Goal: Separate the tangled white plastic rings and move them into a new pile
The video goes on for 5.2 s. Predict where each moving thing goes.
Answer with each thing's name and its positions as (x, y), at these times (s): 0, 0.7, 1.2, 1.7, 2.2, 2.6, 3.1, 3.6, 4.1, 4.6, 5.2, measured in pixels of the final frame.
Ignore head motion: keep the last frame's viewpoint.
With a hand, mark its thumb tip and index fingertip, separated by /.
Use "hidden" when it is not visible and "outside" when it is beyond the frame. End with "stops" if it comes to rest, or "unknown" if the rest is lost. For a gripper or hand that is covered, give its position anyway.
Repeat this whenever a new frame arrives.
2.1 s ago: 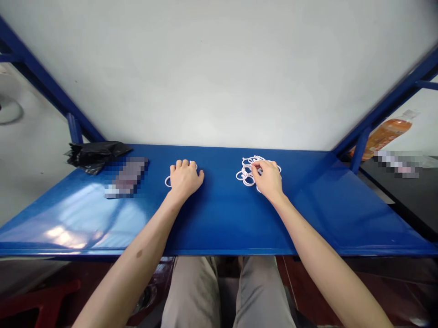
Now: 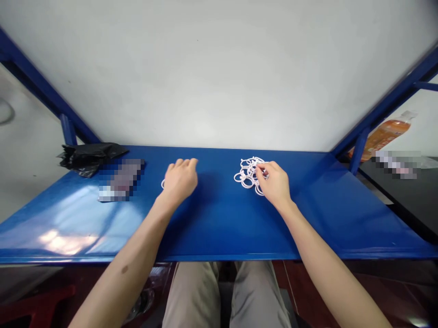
white plastic ring: (165, 184) (203, 183) (204, 184) (219, 181) (221, 181) (223, 184) (251, 171) hidden hidden hidden hidden
left hand: (191, 171)/(197, 165) (202, 176)/(205, 175) (204, 176)/(204, 177) (220, 175)/(220, 173) (221, 174)/(221, 176) (225, 178)/(227, 177) (225, 180)/(226, 179) (223, 182)/(225, 178) stops
right hand: (258, 168)/(254, 169) (250, 164)/(249, 167) (249, 167)/(249, 172) (227, 182)/(226, 178) (228, 181)/(226, 183) (230, 181)/(227, 184) (249, 165)/(248, 166) (253, 165)/(251, 167) (259, 162)/(262, 160) (258, 167)/(259, 166) (260, 171)/(259, 167)

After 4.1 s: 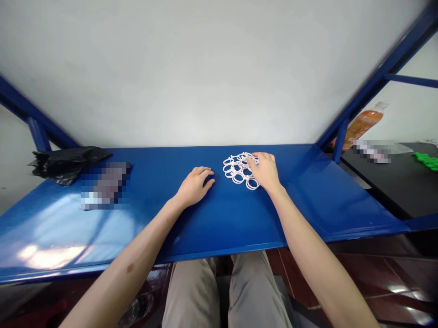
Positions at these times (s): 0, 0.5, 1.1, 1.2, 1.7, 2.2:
right hand: (248, 157)/(251, 155) (248, 162)/(249, 161) (250, 166)/(249, 162) (249, 166)/(249, 162) (251, 163)/(251, 163) (232, 176)/(229, 169)

